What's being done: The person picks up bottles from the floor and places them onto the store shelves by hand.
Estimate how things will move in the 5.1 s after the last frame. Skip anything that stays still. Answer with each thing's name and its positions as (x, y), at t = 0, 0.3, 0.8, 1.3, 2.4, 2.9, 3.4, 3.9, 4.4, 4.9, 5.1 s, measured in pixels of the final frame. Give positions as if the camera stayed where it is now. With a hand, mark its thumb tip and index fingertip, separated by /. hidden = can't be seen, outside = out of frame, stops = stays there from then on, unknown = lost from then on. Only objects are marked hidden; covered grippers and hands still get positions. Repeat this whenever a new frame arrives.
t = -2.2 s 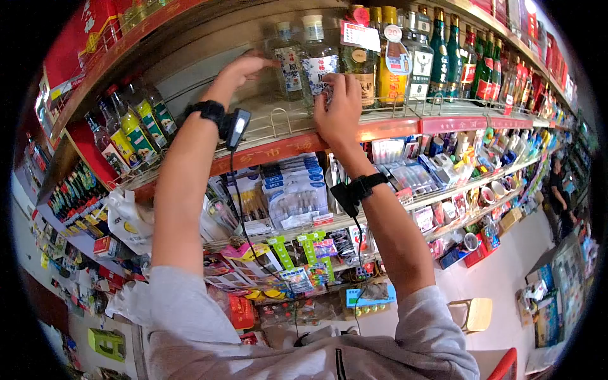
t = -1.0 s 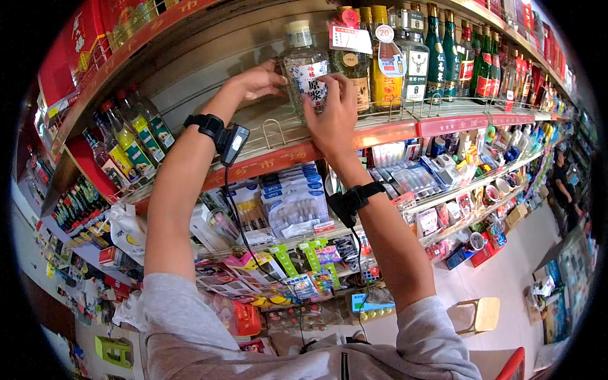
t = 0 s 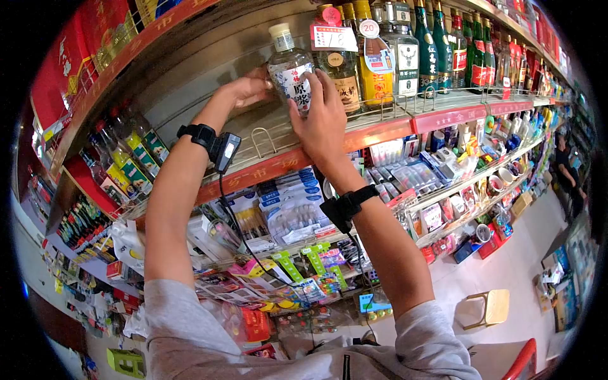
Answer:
left hand: (277, 88)/(285, 73) (280, 102)/(288, 88) (291, 23)/(287, 15) (328, 32)/(311, 22) (326, 25)/(316, 2) (330, 42)/(334, 5) (323, 46)/(330, 9) (345, 34)/(328, 13) (298, 87)/(304, 55) (330, 102)/(341, 67) (328, 207)/(332, 176)
right hand: (297, 101)/(314, 74) (297, 102)/(313, 75) (309, 98)/(321, 81) (332, 98)/(348, 77) stops

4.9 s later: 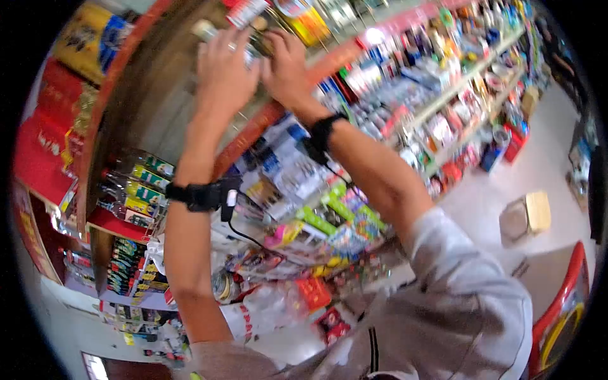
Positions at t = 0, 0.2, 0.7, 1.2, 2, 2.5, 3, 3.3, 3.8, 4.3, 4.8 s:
red-capped glass bottle with orange label: hidden hidden hidden (385, 255) (386, 272) (394, 279) (377, 271) (306, 254) (166, 128) (197, 86) (210, 75)
left hand: (259, 59)/(252, 30) (285, 139)/(276, 113) (336, 276)/(338, 272) (373, 291)/(375, 290) (387, 281)/(382, 273) (392, 286)/(390, 276) (381, 281)/(370, 266) (315, 262)/(295, 247) (188, 141)/(162, 131) (209, 87)/(199, 80) (217, 72)/(217, 69)
right hand: (267, 59)/(270, 35) (282, 83)/(286, 70) (335, 238)/(334, 230) (377, 278)/(379, 277) (385, 278)/(384, 271) (393, 279)/(392, 276) (369, 272)/(372, 263) (303, 269)/(300, 242) (257, 113)/(242, 88) (264, 96)/(253, 77) (265, 95)/(253, 72)

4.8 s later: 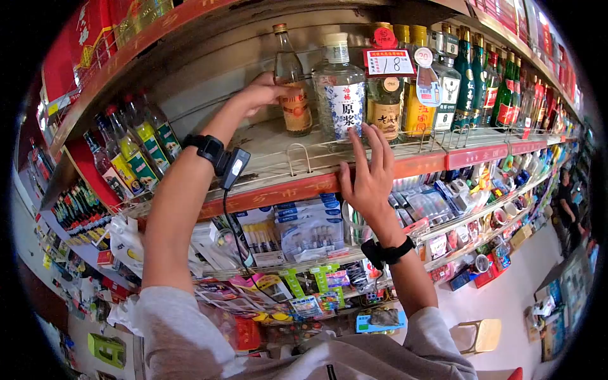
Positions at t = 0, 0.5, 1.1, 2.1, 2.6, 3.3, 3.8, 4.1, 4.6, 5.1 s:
red-capped glass bottle with orange label: (320, 334) (320, 334) (320, 334) (320, 334) (322, 337) (331, 353) (292, 328) (245, 306) (238, 98) (278, 92)
left hand: (306, 92)/(303, 86) (303, 91)/(303, 80) (241, 91)/(243, 81) outside/(301, 379) (329, 369)/(330, 371) (329, 359)/(326, 349) (302, 343)/(290, 321) (263, 312)/(229, 277) (261, 139)/(231, 87) (295, 122)/(280, 97)
right hand: (351, 161)/(359, 130) (351, 161)/(356, 131) (352, 162)/(356, 133) (327, 356)/(332, 353) (321, 339)/(324, 332) (332, 351)/(333, 345) (289, 355)/(295, 329) (234, 351)/(214, 329) (277, 174)/(285, 119) (350, 153)/(349, 142)

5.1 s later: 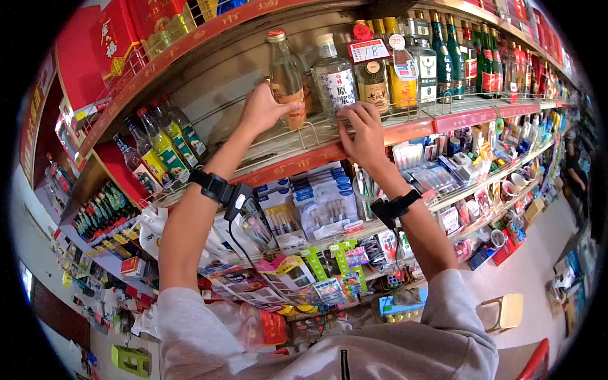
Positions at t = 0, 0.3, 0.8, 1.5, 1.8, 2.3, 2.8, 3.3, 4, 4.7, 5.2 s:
red-capped glass bottle with orange label: (286, 85) (288, 84) (296, 86) (301, 86) (302, 88) hidden hidden hidden hidden (279, 110) hidden
red-capped bottle with price tag marked 10: (343, 313) (343, 313) (343, 313) (343, 313) (343, 313) (343, 313) (343, 313) (344, 313) (356, 328) (346, 281) (265, 100)
left hand: (302, 106)/(288, 89) (305, 94)/(293, 78) (307, 91)/(296, 80) (313, 96)/(303, 90) (315, 96)/(303, 89) unknown

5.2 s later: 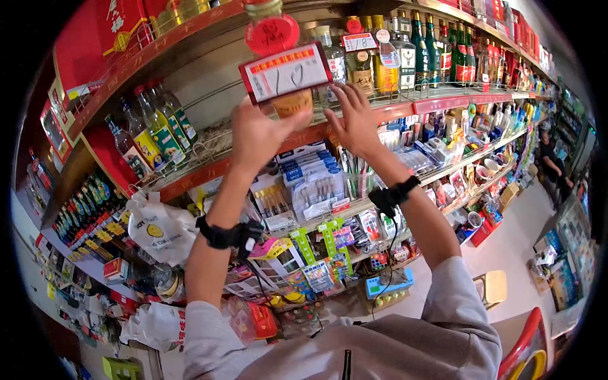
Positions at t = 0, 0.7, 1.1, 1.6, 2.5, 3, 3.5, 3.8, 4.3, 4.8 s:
flat gold-capped bottle with red label: (325, 322) (325, 322) (325, 322) (325, 322) (325, 322) (325, 322) (325, 322) (325, 322) (326, 323) (314, 328)
left hand: (312, 113)/(297, 93) (314, 84)/(298, 66) (315, 91)/(301, 78) (317, 91)/(299, 74) (316, 91)/(299, 78) (297, 274)/(294, 272) (338, 346)/(336, 346) (349, 342)/(351, 344) (336, 354)/(336, 354) (315, 335)/(307, 329)
right hand: (331, 112)/(337, 90) (333, 114)/(337, 93) (333, 114)/(337, 92) (334, 114)/(336, 93) (332, 113)/(335, 93) (337, 203)/(337, 192) (347, 335)/(347, 330) (331, 327)/(329, 315) (328, 326)/(328, 320) (315, 331)/(314, 324)

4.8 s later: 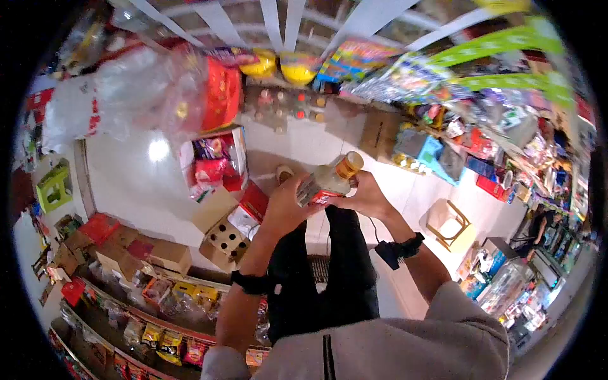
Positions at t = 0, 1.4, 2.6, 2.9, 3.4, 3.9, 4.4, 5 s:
flat gold-capped bottle with red label: (316, 116) (316, 116) (316, 116) (316, 116) (316, 116) (316, 116) (317, 118) (355, 228)

